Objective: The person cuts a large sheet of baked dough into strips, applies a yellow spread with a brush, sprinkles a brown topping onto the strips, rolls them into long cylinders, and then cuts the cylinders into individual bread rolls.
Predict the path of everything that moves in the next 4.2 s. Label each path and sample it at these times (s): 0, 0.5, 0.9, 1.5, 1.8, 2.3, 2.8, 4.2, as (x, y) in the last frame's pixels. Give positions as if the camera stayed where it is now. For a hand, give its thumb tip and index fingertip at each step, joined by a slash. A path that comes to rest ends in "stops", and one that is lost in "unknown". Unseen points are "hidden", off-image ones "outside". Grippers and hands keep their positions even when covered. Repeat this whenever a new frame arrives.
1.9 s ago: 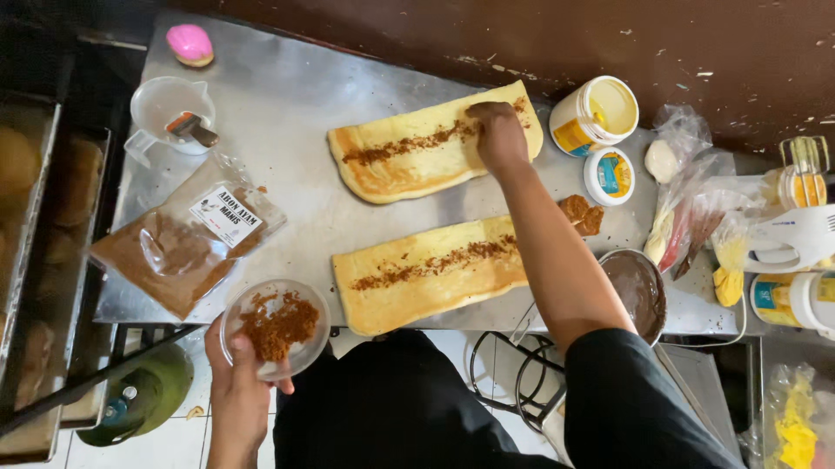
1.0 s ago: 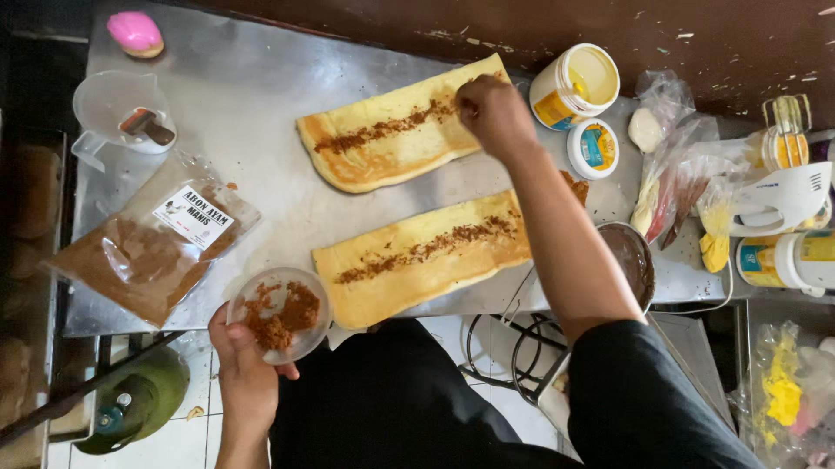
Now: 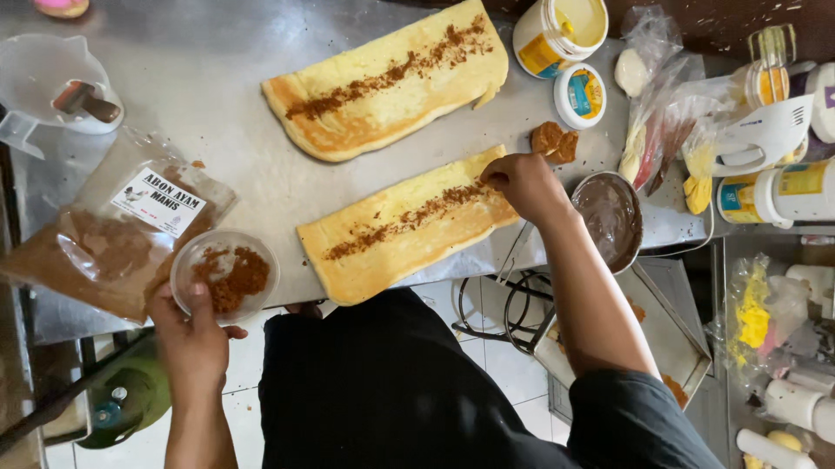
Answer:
baked dough strip with brown topping (wider): (388, 78) (388, 78) (388, 78) (388, 78) (388, 78) (396, 79) (398, 64) (398, 28)
left hand: (196, 285)/(185, 284) (194, 298)/(184, 294) (174, 337)/(168, 332) (224, 322)/(198, 299) (323, 242)/(304, 217) (334, 150)/(296, 147) (314, 123)/(281, 118) (313, 89)/(294, 73)
right hand: (489, 181)/(483, 181) (395, 197)/(390, 200) (485, 35)/(451, 33) (514, 44)/(506, 40) (487, 177)/(473, 173) (494, 106)/(493, 90) (502, 86)/(498, 76) (488, 98)/(499, 84)

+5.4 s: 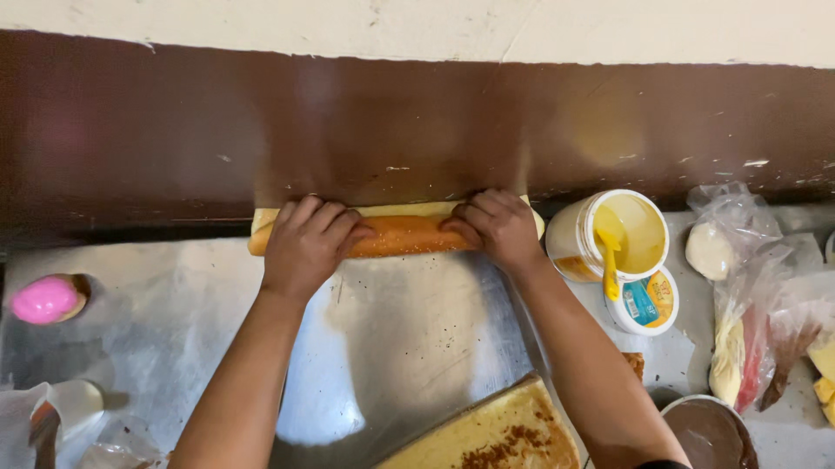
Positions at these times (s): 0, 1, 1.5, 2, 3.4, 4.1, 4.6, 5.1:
baked dough strip with brown topping (wider): (395, 231) (390, 330) (385, 326) (378, 301) (385, 292) (385, 237) (383, 226) (383, 226)
baked dough strip with brown topping (narrower): (489, 440) (489, 440) (489, 440) (489, 440) (489, 440) (489, 440) (489, 440) outside
left hand: (371, 229)/(356, 218) (375, 345)/(378, 323) (399, 330)/(399, 312) (404, 323)/(390, 277) (329, 322)/(311, 267) (332, 256)/(346, 232) (337, 316)/(319, 287) outside
right hand: (443, 216)/(456, 213) (478, 339)/(451, 322) (479, 327)/(456, 298) (432, 328)/(450, 267) (449, 314)/(457, 253) (468, 243)/(450, 219) (498, 313)/(494, 289) outside

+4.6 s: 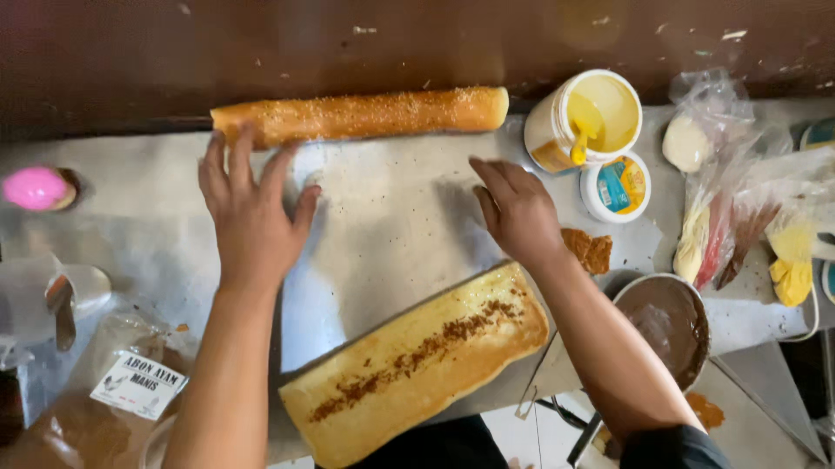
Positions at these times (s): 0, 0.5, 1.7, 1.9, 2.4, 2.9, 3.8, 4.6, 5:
baked dough strip with brown topping (narrower): (415, 362) (415, 361) (383, 165) (383, 168) (382, 163) (381, 161) (403, 304) (397, 263) (397, 264)
left hand: (322, 194)/(302, 165) (441, 451)/(422, 415) (372, 187)/(380, 156) (371, 182)/(370, 156) (346, 168)/(343, 150) (352, 185)/(348, 156) (370, 322)/(384, 286) (371, 296)/(358, 242) (343, 292)/(325, 247)
right hand: (476, 197)/(471, 171) (468, 400)/(468, 396) (427, 183)/(426, 158) (429, 176)/(424, 152) (460, 163)/(455, 147) (438, 189)/(431, 158) (473, 301)/(451, 280) (433, 287)/(439, 231) (463, 280)/(468, 232)

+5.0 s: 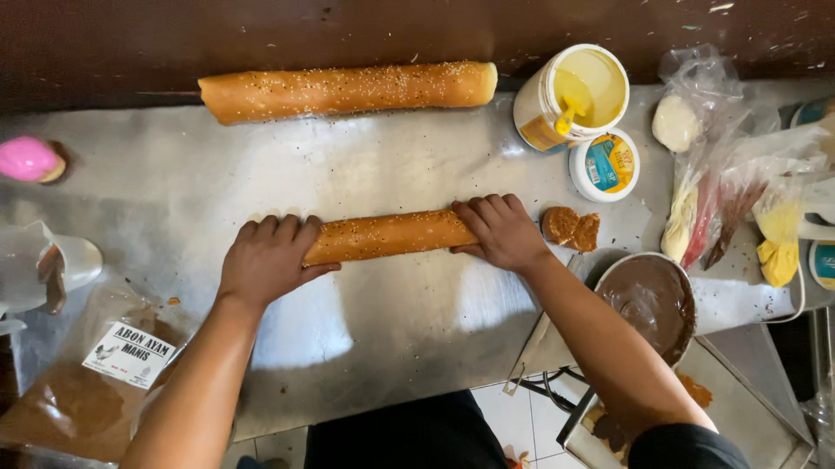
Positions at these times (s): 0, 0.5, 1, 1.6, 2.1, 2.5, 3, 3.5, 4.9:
baked dough strip with brown topping (narrower): (385, 234) (386, 257) (384, 249) (381, 228) (362, 119) (362, 127) stops
long thin metal knife: (540, 319) (540, 319) (540, 319) (540, 319) (540, 319) (540, 319) (540, 319) (542, 327) (722, 300)
left hand: (331, 262)/(312, 217) (384, 283)/(385, 243) (371, 274)/(356, 227) (324, 252)/(339, 196) (308, 132)/(314, 112) (337, 234)/(330, 193) (370, 319)/(391, 291) (425, 455)/(428, 430) outside
right hand: (450, 250)/(455, 203) (416, 278)/(414, 237) (421, 269)/(431, 218) (459, 234)/(438, 197) (444, 122)/(420, 99) (474, 214)/(476, 189) (400, 369)/(423, 320) (509, 380)/(521, 375) (432, 446)/(428, 429)

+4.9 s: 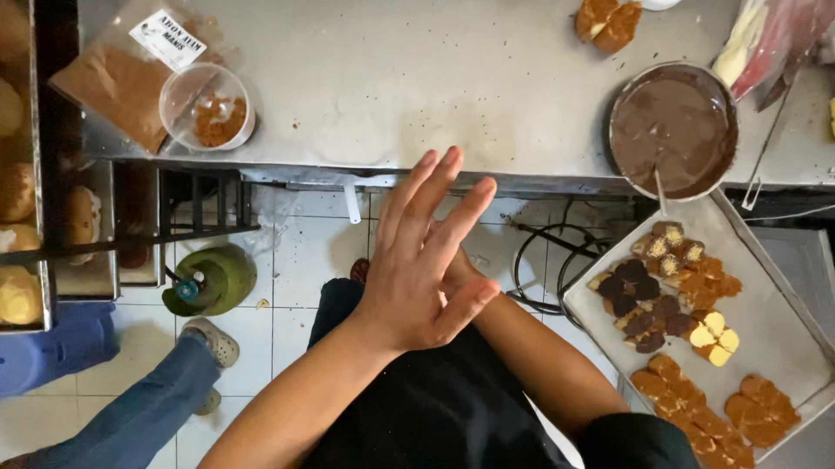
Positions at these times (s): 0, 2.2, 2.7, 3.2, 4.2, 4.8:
grey-green checked cloth: hidden hidden hidden outside (454, 151) (367, 184)
right hand: (425, 234)/(425, 231) outside outside outside (747, 100)/(754, 110) (397, 184)/(374, 149)

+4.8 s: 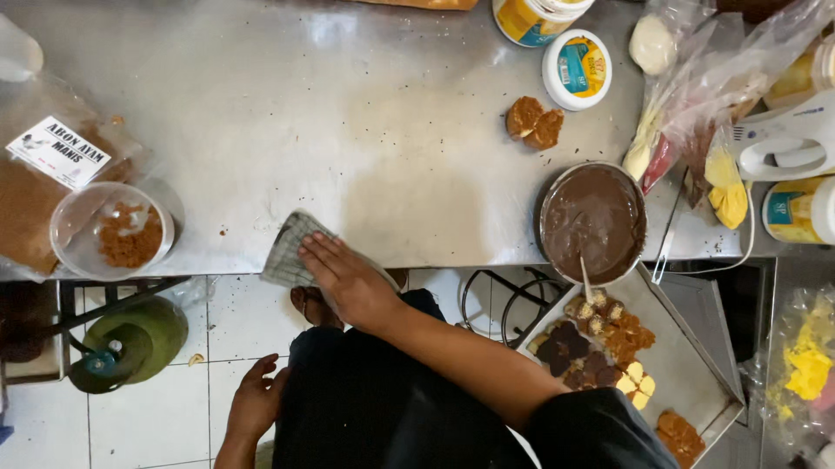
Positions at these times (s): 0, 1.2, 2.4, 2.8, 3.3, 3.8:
clear plastic bowl of brown floss: (112, 231) (113, 332) (143, 296) (183, 243) hidden hidden
grey-green checked cloth: (311, 258) (388, 21) (493, 213) (426, 217) (629, 98) (629, 98)
left hand: (286, 369)/(278, 359) (72, 358)/(78, 359) (103, 312)/(105, 308) (147, 271)/(142, 262) unknown
right hand: (342, 276)/(316, 246) (369, 59)/(365, 31) (465, 241)/(459, 220) (469, 235)/(462, 218) (586, 156)/(607, 158) (406, 327)/(392, 319)

